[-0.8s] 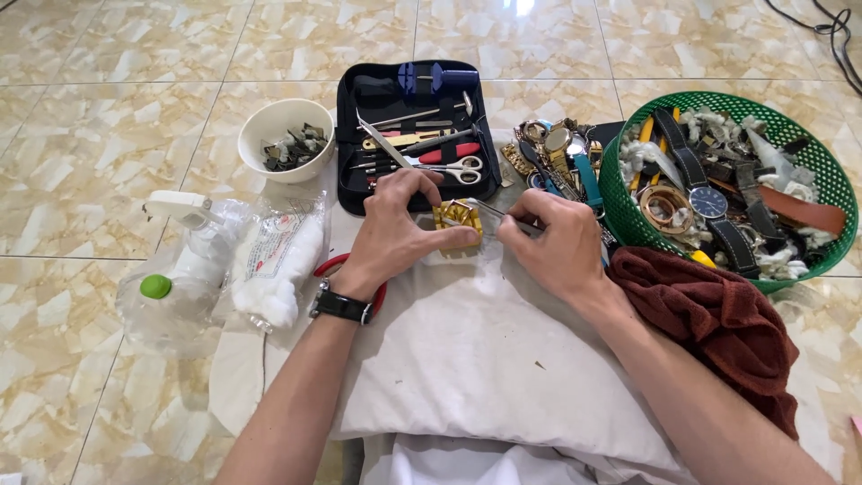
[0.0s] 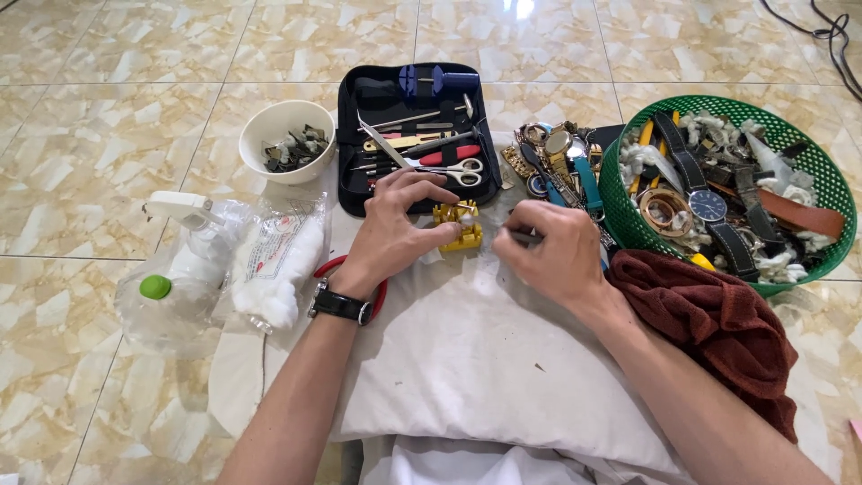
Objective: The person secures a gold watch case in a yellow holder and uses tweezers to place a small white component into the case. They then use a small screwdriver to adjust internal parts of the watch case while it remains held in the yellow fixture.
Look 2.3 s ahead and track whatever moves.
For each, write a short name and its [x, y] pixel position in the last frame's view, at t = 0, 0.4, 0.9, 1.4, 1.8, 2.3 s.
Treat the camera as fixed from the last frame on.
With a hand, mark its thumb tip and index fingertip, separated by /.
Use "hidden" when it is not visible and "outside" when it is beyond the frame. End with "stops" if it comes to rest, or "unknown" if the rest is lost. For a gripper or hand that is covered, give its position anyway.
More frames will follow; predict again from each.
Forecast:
metal tweezers: [506, 230] [498, 217] [499, 224] [506, 211] stops
small white cotton piece: [467, 220] [466, 204] [468, 213] [478, 196] stops
left hand: [459, 231]/[459, 198] [459, 229]/[459, 200] [459, 230]/[458, 200] [482, 229]/[446, 210] [484, 218]/[449, 215] [446, 199]/[444, 213]
right hand: [504, 229]/[509, 235] [511, 224]/[514, 224] [506, 229]/[511, 229] [514, 216]/[517, 217] [515, 214]/[515, 214] [514, 213]/[511, 212]

